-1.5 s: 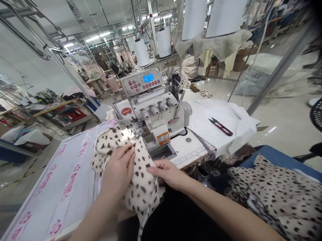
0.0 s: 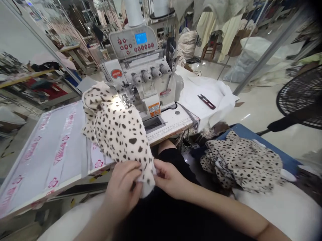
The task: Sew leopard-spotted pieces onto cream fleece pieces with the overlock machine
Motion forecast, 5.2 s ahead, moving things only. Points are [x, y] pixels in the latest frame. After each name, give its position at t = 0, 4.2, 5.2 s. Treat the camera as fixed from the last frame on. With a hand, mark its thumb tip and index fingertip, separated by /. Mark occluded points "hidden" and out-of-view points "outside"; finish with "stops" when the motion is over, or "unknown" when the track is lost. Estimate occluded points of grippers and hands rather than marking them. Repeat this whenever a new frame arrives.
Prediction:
leopard-spotted piece with cream fleece lining: [120, 134] [103, 106] [95, 98]
left hand: [139, 176]/[143, 171] [97, 105]/[96, 112] [117, 107]/[121, 112]
right hand: [146, 181]/[143, 176] [138, 116]/[132, 118] [135, 114]/[134, 113]

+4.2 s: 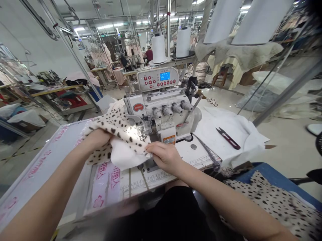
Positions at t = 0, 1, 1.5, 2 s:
leopard-spotted piece with cream fleece lining: [118, 134] [112, 126] [107, 135] [67, 206]
left hand: [113, 132]/[110, 137] [132, 137]/[135, 141] [114, 119]/[115, 119] outside/[52, 223]
right hand: [154, 152]/[147, 154] [151, 149]/[149, 146] [165, 159]/[162, 156] [128, 188]/[124, 188]

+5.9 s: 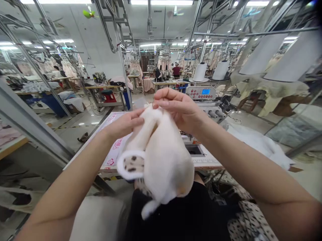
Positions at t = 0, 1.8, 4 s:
leopard-spotted piece with cream fleece lining: [157, 155] [141, 161] [152, 146]
left hand: [144, 121]/[151, 111] [146, 164]/[143, 166] unknown
right hand: [161, 105]/[159, 100] [146, 154]/[148, 150] [163, 134]/[163, 136]

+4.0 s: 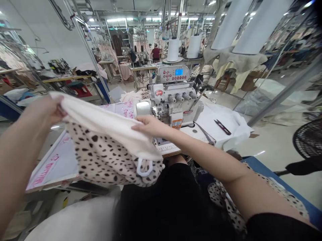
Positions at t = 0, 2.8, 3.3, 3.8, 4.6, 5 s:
leopard-spotted piece with cream fleece lining: [111, 147] [155, 151] [155, 151] [155, 151] [153, 194] hidden
cream fleece piece: hidden [204, 194] [161, 177] [123, 170] [134, 158] [142, 158]
right hand: [131, 128]/[132, 130] [211, 182]/[210, 160] [293, 218]/[285, 209] [158, 139]/[162, 137] [152, 139]/[150, 134] [165, 160]/[163, 162]

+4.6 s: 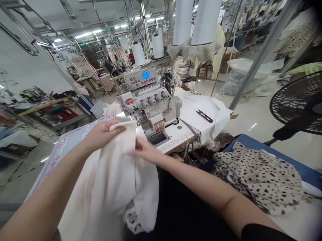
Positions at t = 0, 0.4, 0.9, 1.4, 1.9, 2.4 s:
leopard-spotted piece with cream fleece lining: [133, 218] hidden hidden hidden hidden [115, 136]
cream fleece piece: [111, 181] [125, 175] [127, 167] [126, 166] [123, 165] [121, 161]
left hand: [127, 129]/[125, 131] [132, 130]/[129, 129] [135, 130]/[132, 131] [135, 129]/[133, 131] [136, 133]/[139, 131] [141, 133]/[141, 125]
right hand: [127, 154]/[128, 148] [149, 170]/[149, 172] [145, 175]/[156, 174] [148, 177]/[156, 177] [149, 173]/[157, 173] [150, 166]/[157, 164]

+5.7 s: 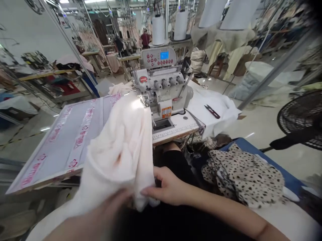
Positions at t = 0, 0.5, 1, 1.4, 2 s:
left hand: [118, 198]/[123, 188] [133, 190]/[134, 179] [138, 192]/[137, 190] [140, 196]/[144, 193] [144, 198]/[145, 197]
right hand: [143, 193]/[142, 186] [151, 217]/[152, 212] [146, 197]/[151, 203] [149, 196]/[153, 205] [154, 200]/[158, 211]

